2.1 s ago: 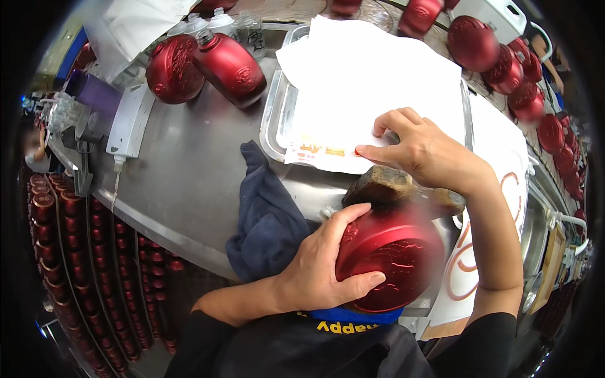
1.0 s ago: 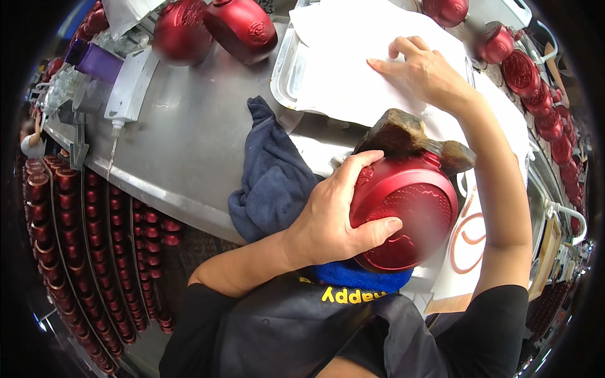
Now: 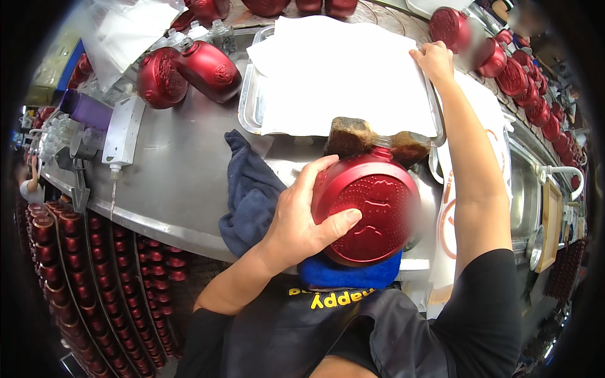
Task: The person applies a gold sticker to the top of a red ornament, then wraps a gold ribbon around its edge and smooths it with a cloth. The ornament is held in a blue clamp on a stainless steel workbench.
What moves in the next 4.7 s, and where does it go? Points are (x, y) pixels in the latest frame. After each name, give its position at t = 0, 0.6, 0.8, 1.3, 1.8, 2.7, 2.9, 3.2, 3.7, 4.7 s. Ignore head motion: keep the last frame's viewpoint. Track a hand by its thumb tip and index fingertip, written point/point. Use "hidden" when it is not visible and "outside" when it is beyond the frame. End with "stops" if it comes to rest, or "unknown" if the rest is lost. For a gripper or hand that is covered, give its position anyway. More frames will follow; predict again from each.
round red bottle: (366, 208) (365, 203) (365, 204) (364, 205) (366, 204) (366, 196) (364, 193) (367, 199) stops
gold character sticker: hidden (399, 52) (399, 52) (400, 51) (403, 49) (459, 135) (421, 234) (374, 214) stops
small white rolled cloth: hidden hidden hidden hidden hidden (297, 166) (296, 174) (293, 186) (295, 175) (297, 154)
left hand: (359, 215)/(332, 156) (359, 209)/(333, 156) (359, 210)/(334, 155) (357, 211)/(334, 157) (357, 210)/(334, 155) (354, 189)/(338, 152) (350, 186)/(339, 149) (370, 237)/(314, 160) unknown
right hand: (406, 50)/(421, 48) (403, 49)/(414, 43) (401, 51)/(410, 40) (402, 52)/(412, 49) (414, 37)/(418, 36) (497, 128)/(498, 126) (467, 207)/(474, 204) (390, 181)/(400, 179) (383, 179)/(395, 175) (393, 203)/(412, 166)

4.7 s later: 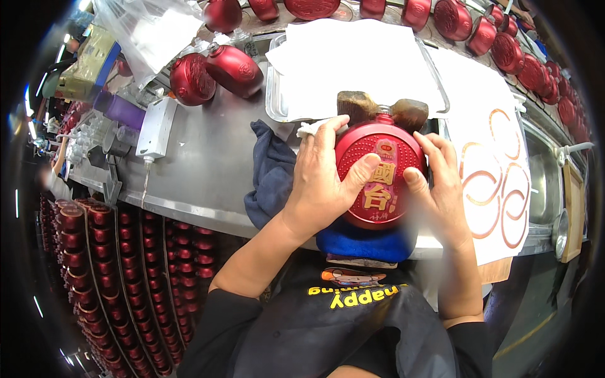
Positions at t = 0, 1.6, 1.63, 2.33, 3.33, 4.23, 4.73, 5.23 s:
white paper sheet: (352, 68) (352, 68) (352, 68) (352, 68) (352, 68) (361, 77) (354, 68) (344, 60)
small green scraper: hidden hidden hidden (375, 150) (371, 210) hidden hidden hidden
small white rolled cloth: (311, 129) (303, 150) (302, 149) (298, 147) (309, 182) (352, 231) (348, 223) (283, 188)
left hand: (377, 164)/(341, 119) (365, 183)/(333, 128) (364, 182)/(334, 128) (370, 203)/(322, 121) (365, 232)/(321, 168) (362, 251)/(374, 235) (360, 255)/(371, 228) (314, 205)/(315, 177)
right hand: (402, 171)/(418, 137) (387, 201)/(426, 139) (386, 201)/(426, 139) (400, 171)/(396, 155) (391, 200)/(388, 195) (416, 34)/(410, 28) (430, 59)/(428, 55) (408, 71)/(396, 53)

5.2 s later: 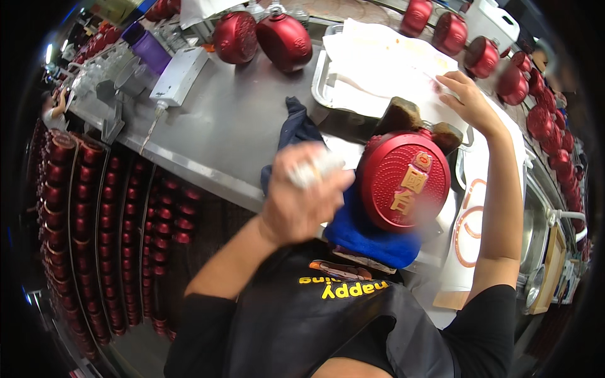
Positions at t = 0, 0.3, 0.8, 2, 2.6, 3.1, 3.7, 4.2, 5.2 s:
white paper sheet: (389, 68) (393, 69) (396, 73) (395, 76) (420, 65) (436, 63) (434, 75) (436, 77) (453, 68)
small white rolled cloth: (315, 169) (334, 28) hidden hidden hidden (354, 23) (374, 38) (382, 43) (380, 40)
left hand: (340, 193)/(352, 167) (338, 57)/(357, 34) (372, 24)/(366, 15) (367, 47)/(363, 46) (400, 46)/(396, 39) (380, 44)/(385, 39) (382, 68)/(401, 62) (384, 72)/(400, 65) (383, 73)/(394, 65)
right hand: (444, 98)/(438, 79) (449, 101)/(446, 78) (451, 92)/(447, 69) (443, 91)/(441, 73) (425, 79)/(427, 64) (469, 57)/(470, 52) (457, 70)/(460, 63) (458, 75)/(462, 67) (474, 41)/(473, 38)

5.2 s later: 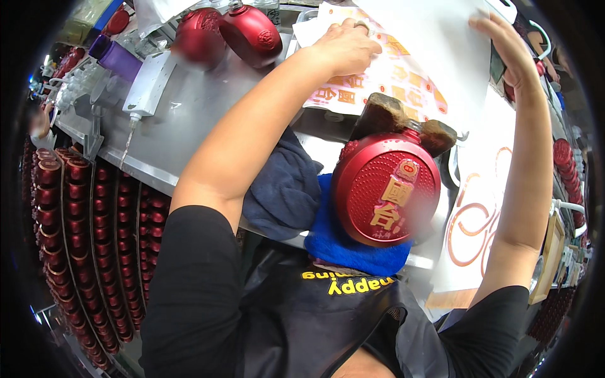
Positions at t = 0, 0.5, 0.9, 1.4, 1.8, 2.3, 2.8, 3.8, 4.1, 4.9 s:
round red bottle: (386, 189) (386, 189) (386, 189) (376, 181) (365, 179) (357, 187) (360, 191) (382, 194) stops
white paper sheet: (444, 52) (504, 228) (498, 302) (487, 344) hidden hidden hidden hidden hidden hidden
curved gold ribbon strip: hidden (503, 151) (503, 151) (503, 151) (503, 151) (497, 147) (482, 127) (515, 174) (529, 230) (498, 270)
small white rolled cloth: (359, 23) (320, 48) (312, 116) (301, 130) (292, 141) (282, 155) (284, 156) (415, 134) (429, 173) (448, 276)
left hand: (364, 59)/(376, 50) (331, 85)/(347, 68) (335, 149)/(346, 122) (306, 157)/(318, 122) (291, 166)/(302, 124) (291, 178)/(299, 141) (297, 186)/(302, 147) (431, 211)/(449, 151) (496, 213)/(493, 205) (472, 256)/(485, 243)

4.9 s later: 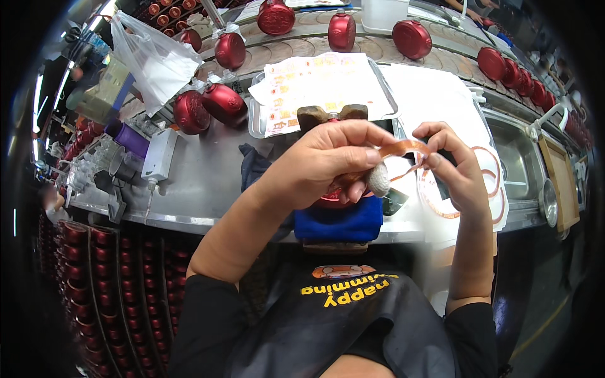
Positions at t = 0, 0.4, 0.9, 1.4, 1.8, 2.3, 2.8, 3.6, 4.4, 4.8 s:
curved gold ribbon strip: (402, 146) (390, 62) (369, 129) (364, 143) (328, 121) (329, 124) (324, 122) (323, 120) (329, 120) (328, 120)
small green scraper: hidden (374, 175) (381, 154) (387, 134) (382, 135) (377, 137) (374, 130) (372, 137) hidden hidden
small white rolled cloth: (378, 180) (388, 102) (352, 158) (344, 167) (298, 115) stops
left hand: (377, 151)/(397, 146) (357, 81)/(387, 61) (347, 134)/(370, 127) (350, 149)/(365, 147) (325, 139)/(315, 139) stops
right hand: (428, 157)/(426, 156) (400, 163)/(367, 153) (427, 172)/(425, 157) (387, 155)/(388, 158) (361, 137)/(369, 139) (363, 135)/(371, 133) (375, 147)/(349, 131) (374, 155)/(351, 133) (370, 145)/(372, 141) (370, 143)/(379, 148)

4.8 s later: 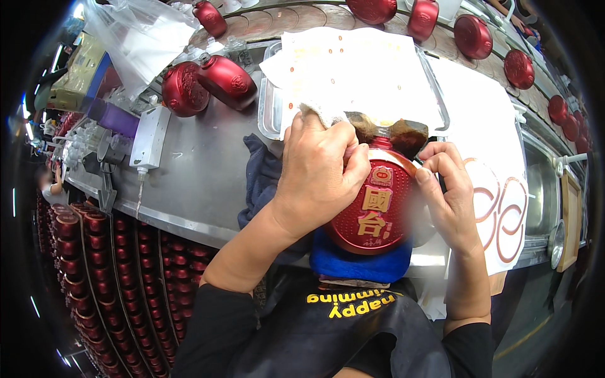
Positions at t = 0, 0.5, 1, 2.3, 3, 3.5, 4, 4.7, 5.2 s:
curved gold ribbon strip: (386, 155) (383, 155) (380, 154) (361, 156) (348, 163) (349, 163) (364, 155) (346, 166) (351, 164)
small green scraper: hidden (438, 170) (424, 161) (419, 162) (412, 159) (413, 160) (411, 159) hidden hidden
small white rolled cloth: (323, 112) (325, 113) (326, 114) (298, 144) (295, 155) (293, 163) (299, 133) (292, 179) (291, 183)
right hand: (418, 172)/(427, 179) (425, 167)/(425, 158) (398, 183)/(393, 151) (395, 184)/(386, 151) (388, 185)/(375, 151) (387, 185)/(375, 150) (388, 183)/(378, 146) (391, 180)/(381, 143) (393, 176)/(383, 141)

